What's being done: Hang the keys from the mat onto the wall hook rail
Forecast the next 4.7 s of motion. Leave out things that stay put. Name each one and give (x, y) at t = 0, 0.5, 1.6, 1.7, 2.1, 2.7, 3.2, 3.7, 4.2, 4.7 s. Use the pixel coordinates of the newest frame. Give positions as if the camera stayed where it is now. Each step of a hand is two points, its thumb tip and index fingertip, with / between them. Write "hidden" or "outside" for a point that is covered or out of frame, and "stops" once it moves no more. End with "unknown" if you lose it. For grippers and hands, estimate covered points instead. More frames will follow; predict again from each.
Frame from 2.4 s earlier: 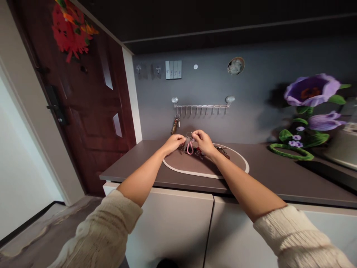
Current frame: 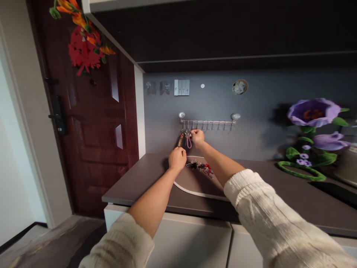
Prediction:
black-headed key on ring: (194, 165) (194, 165) (198, 165) (197, 165) (194, 163) (195, 159) (195, 157) (198, 157) (203, 156) (199, 136)
left hand: (184, 150)/(185, 153) (186, 152)/(187, 154) (195, 164)/(193, 166) (194, 163)/(193, 165) (191, 157)/(192, 159) (193, 153)/(194, 154) (191, 151)/(193, 152) (192, 153)/(195, 153) (192, 156)/(193, 157) (188, 155)/(190, 157)
right hand: (191, 131)/(189, 132) (196, 136)/(194, 136) (199, 161)/(197, 162) (199, 161)/(197, 162) (200, 162)/(197, 163) (196, 158)/(195, 158) (198, 155)/(196, 155) (200, 152)/(199, 153) (205, 151)/(202, 150) (201, 132)/(199, 132)

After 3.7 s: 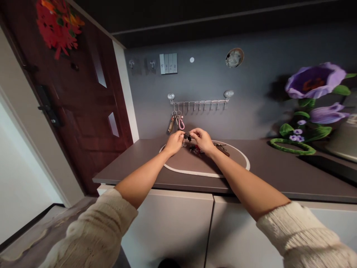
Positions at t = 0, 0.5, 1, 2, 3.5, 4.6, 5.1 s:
black-headed key on ring: (189, 138) (193, 137) (190, 117) (186, 116) stops
small silver key bunch: (181, 144) (181, 144) (181, 144) (181, 144) (186, 145) (184, 137) (184, 133)
left hand: (183, 135)/(186, 135) (183, 138)/(185, 139) (180, 137)/(182, 139) (178, 136)/(180, 138) (183, 145)/(183, 147) (180, 136)/(182, 141) (182, 134)/(183, 138)
right hand: (191, 133)/(189, 134) (195, 132)/(193, 132) (193, 113)/(191, 113) (189, 111)/(187, 111) (192, 141)/(190, 141) (191, 139)/(189, 140) (190, 133)/(188, 136)

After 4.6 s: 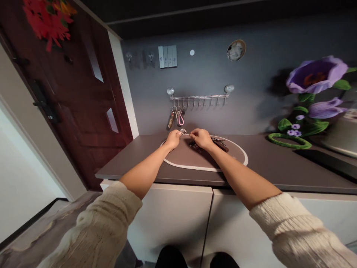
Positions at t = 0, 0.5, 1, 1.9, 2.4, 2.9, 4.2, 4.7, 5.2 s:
small silver key bunch: (184, 132) (185, 129) (186, 130) (188, 133) (187, 135) (187, 132) (190, 115) stops
left hand: (180, 132)/(182, 137) (182, 129)/(183, 134) (182, 129)/(183, 133) (185, 131)/(187, 132) (184, 130)/(186, 131) (183, 129)/(185, 130) (183, 131)/(186, 134) (182, 131)/(185, 134) (187, 133)/(189, 134)
right hand: (191, 135)/(189, 135) (190, 129)/(188, 132) (190, 127)/(187, 132) (190, 127)/(189, 129) (188, 129)/(188, 131) (188, 128)/(189, 130) (192, 106)/(191, 109) (193, 109)/(190, 110) (200, 116)/(199, 117)

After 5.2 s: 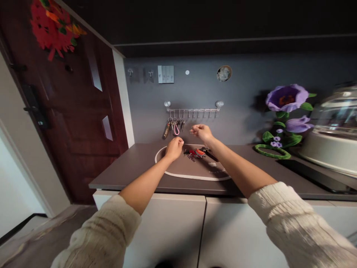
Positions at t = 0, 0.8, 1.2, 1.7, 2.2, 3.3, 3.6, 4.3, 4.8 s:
black-headed key on ring: (187, 153) (188, 151) (187, 150) (188, 148) (188, 145) (194, 133) (192, 122) stops
left hand: (182, 142)/(183, 143) (186, 150)/(186, 152) (185, 145)/(187, 147) (185, 142)/(187, 143) stops
right hand: (194, 127)/(193, 128) (195, 145)/(191, 145) (194, 146)/(191, 145) (191, 145)/(189, 145) (191, 143)/(189, 144) (195, 129)/(196, 131) (195, 119)/(193, 120) stops

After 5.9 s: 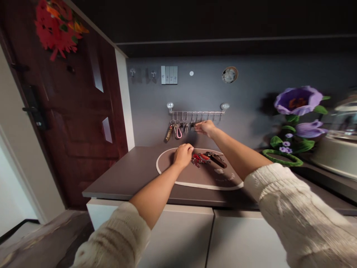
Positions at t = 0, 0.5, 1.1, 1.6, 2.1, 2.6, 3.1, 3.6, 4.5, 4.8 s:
small metal key on ring: hidden hidden (200, 157) (198, 156) (195, 155) (195, 153) (198, 153) (200, 152) (201, 124) (199, 125)
left hand: (192, 148)/(193, 150) (196, 153)/(197, 154) (192, 159)/(193, 160) (191, 154)/(194, 156) (190, 149)/(192, 151) (191, 147)/(191, 148) (195, 148)/(194, 149) (195, 148)/(194, 149) (191, 148)/(192, 152) (192, 148)/(192, 152)
right hand: (196, 126)/(196, 125) (201, 138)/(200, 137) (199, 151)/(199, 153) (200, 152)/(199, 153) (199, 152)/(197, 152) (196, 152)/(195, 152) (198, 150)/(198, 151) (201, 146)/(201, 149) (202, 118)/(202, 120) (200, 119)/(199, 121)

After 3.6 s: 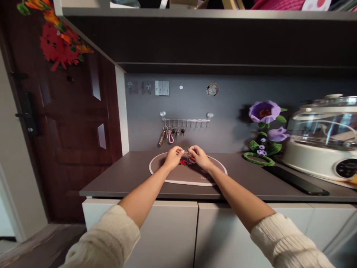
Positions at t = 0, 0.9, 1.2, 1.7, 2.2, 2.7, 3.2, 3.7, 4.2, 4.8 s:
small metal key on ring: (187, 153) (189, 130) (188, 130) (188, 132) stops
left hand: (184, 151)/(183, 152) (181, 151)/(181, 155) (181, 152)/(182, 155) (181, 152)/(181, 155) (180, 152)/(181, 154) (183, 156)/(184, 157) (187, 162)/(191, 162) (186, 160)/(187, 161) (182, 152)/(183, 152) (180, 148)/(179, 148)
right hand: (189, 149)/(190, 152) (190, 125)/(190, 127) (189, 126)/(188, 127) (189, 129)/(188, 131) unknown

